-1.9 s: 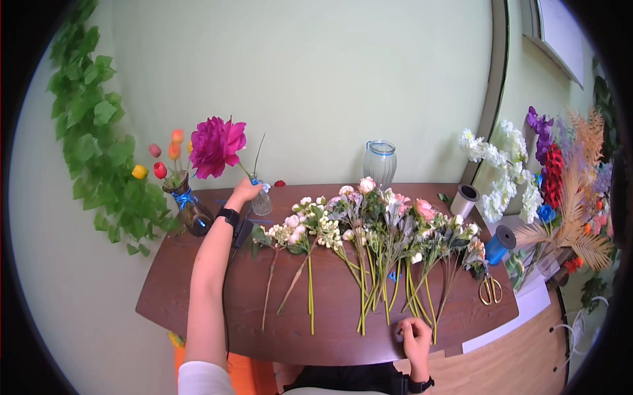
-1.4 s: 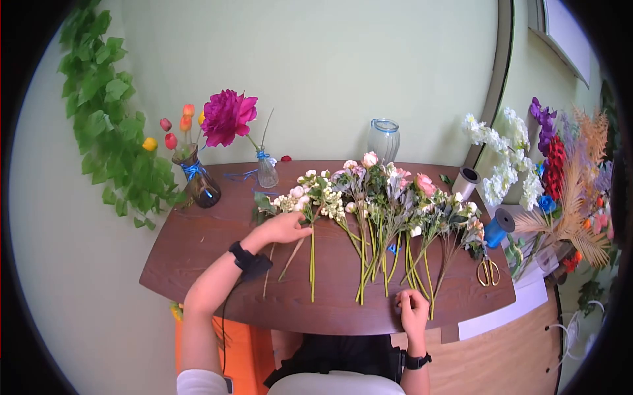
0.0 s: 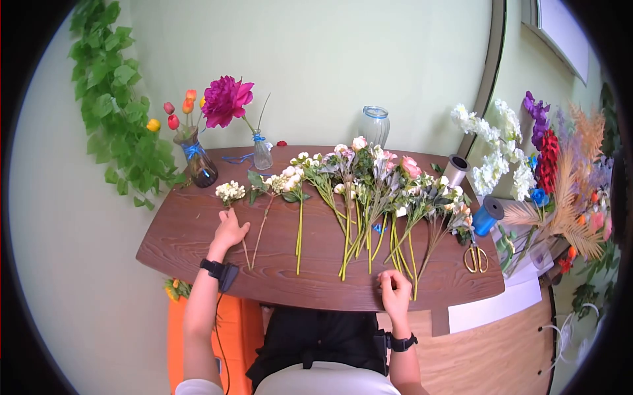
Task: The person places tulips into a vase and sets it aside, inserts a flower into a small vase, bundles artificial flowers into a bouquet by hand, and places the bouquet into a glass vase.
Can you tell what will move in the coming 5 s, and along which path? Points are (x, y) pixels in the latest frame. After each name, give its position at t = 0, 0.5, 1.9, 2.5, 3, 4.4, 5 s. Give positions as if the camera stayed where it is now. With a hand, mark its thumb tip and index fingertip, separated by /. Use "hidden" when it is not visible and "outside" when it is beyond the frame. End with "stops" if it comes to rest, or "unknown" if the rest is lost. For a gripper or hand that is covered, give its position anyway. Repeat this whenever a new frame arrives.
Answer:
leafy white blossom sprig: (269, 205) (269, 205) (269, 205) (269, 205) (269, 205) (269, 205) (256, 197)
pale pink peony stem: (300, 210) (300, 208) (299, 206) (282, 206) (271, 209) (290, 199) (289, 183)
left hand: (248, 224)/(233, 212) (304, 221)/(293, 220) (301, 209)/(298, 215) (287, 205)/(291, 199) (281, 199)/(284, 204) (289, 199)/(292, 193) (277, 200)/(264, 192)
right hand: (385, 273)/(382, 277) (389, 272)/(385, 276) (385, 275)/(382, 279) (318, 240)/(321, 238) (309, 232)/(317, 231) (313, 232)/(306, 232) (318, 223)/(311, 226)

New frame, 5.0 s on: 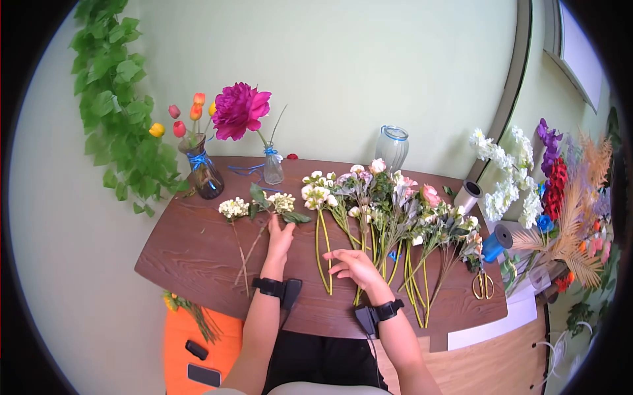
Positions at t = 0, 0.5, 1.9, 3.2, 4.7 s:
pale pink peony stem: (323, 225) (304, 249) stops
white ranunculus bouquet: (339, 210) (339, 210) (328, 181) (314, 198) (356, 166)
left hand: (290, 222)/(276, 211) (304, 228)/(310, 225) (304, 225)/(313, 222) (303, 227)/(318, 216) (282, 224)/(286, 222)
right hand: (338, 253)/(329, 255) (336, 254)/(330, 251) (333, 234)/(329, 234) (320, 243)/(317, 238) (349, 227)/(348, 221)

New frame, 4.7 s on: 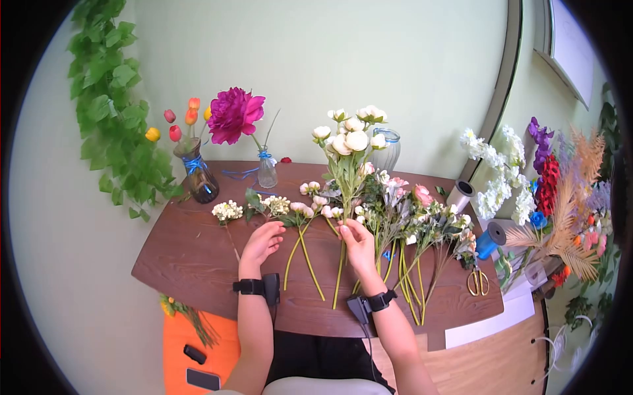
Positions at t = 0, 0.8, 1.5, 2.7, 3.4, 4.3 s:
pale pink peony stem: (304, 245) (303, 233) (316, 162) hidden hidden hidden
white ranunculus bouquet: (349, 168) (348, 166) (346, 171) (338, 167) (332, 164) (319, 169)
left hand: (277, 226)/(281, 224) (306, 235)/(299, 239) (315, 174)/(314, 171) (338, 193)/(341, 178) (341, 211)/(347, 203) (317, 203)/(335, 206)
right hand: (343, 227)/(342, 221) (344, 228)/(341, 222) (337, 231)/(333, 227) (338, 232)/(335, 227) (332, 236)/(328, 232) (326, 238)/(324, 234)

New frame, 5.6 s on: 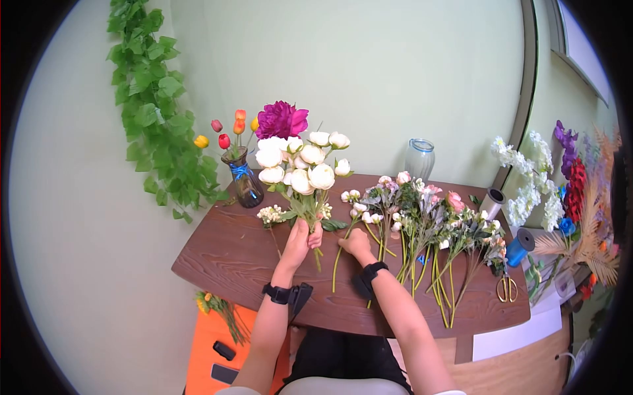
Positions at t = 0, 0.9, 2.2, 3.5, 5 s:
pale pink peony stem: (348, 234) (385, 202) (380, 208) (388, 199) (414, 206)
white ranunculus bouquet: (305, 183) (335, 197) (344, 197) (360, 197) (364, 199)
left hand: (301, 217)/(322, 217) (327, 230)/(348, 228) (339, 225)/(353, 239) (351, 232)/(359, 242) (354, 237)/(358, 228)
right hand: (342, 243)/(349, 238) (381, 210)/(383, 201) (373, 222)/(373, 205) (357, 221)/(355, 210) (398, 195)/(391, 173)

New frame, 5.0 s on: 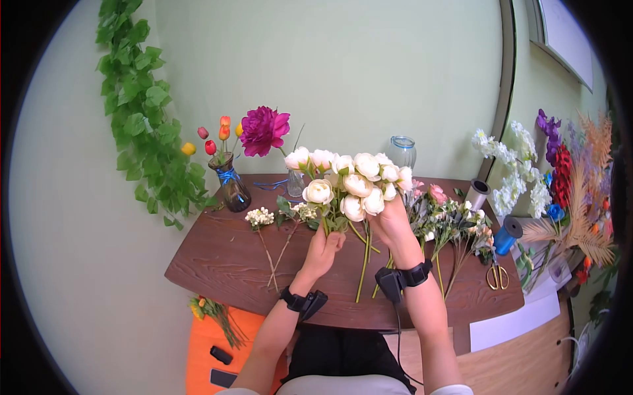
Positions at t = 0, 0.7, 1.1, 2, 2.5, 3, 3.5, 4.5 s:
white ranunculus bouquet: (343, 194) (316, 181) (277, 175) (286, 178) (304, 204) (302, 202) (331, 215) (329, 203)
pale pink peony stem: (354, 228) (354, 228) (354, 228) (336, 208) (338, 211) (329, 188) (353, 195) (316, 186)
left hand: (336, 230)/(340, 222) (319, 219)/(325, 217) (285, 216)/(294, 226) (292, 217)/(297, 215) (306, 229)/(304, 222) (305, 228)/(307, 217) (324, 238)/(327, 224) (324, 228)/(323, 216)
right hand: (373, 187)/(367, 167) (361, 209)/(355, 192) (392, 227)/(385, 225) (351, 234)/(355, 231) (354, 231)/(356, 229) (345, 220)/(349, 220) (337, 232)/(334, 218) (335, 234)/(331, 223)

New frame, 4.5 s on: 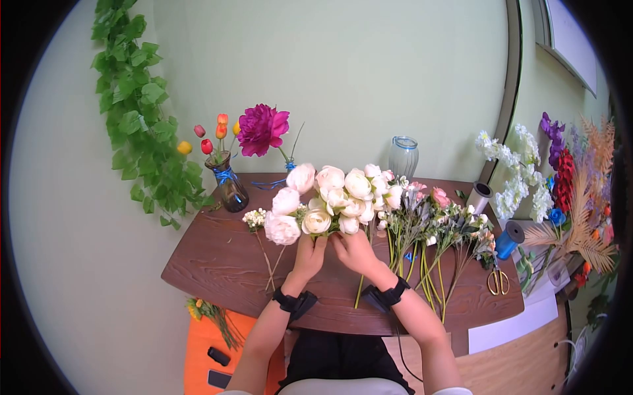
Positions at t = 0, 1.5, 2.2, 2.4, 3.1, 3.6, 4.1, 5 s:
pale pink peony stem: hidden hidden hidden hidden hidden (294, 191) (309, 206) hidden
white ranunculus bouquet: (329, 207) (339, 198) (348, 193) (351, 192) (365, 195) (371, 197) (361, 205) (357, 202)
left hand: (324, 234)/(324, 221) (329, 238)/(335, 243) (328, 235)/(331, 216) (327, 233)/(329, 216) (317, 231)/(321, 211) (292, 210)/(295, 203) (325, 231)/(330, 222) (339, 248)/(346, 227)
right hand: (335, 239)/(331, 228) (350, 224)/(348, 210) (344, 216)/(337, 212) (344, 217)/(335, 216) (353, 220)/(346, 209) (354, 225)/(346, 214) (349, 235)/(340, 219) (353, 228)/(345, 220)

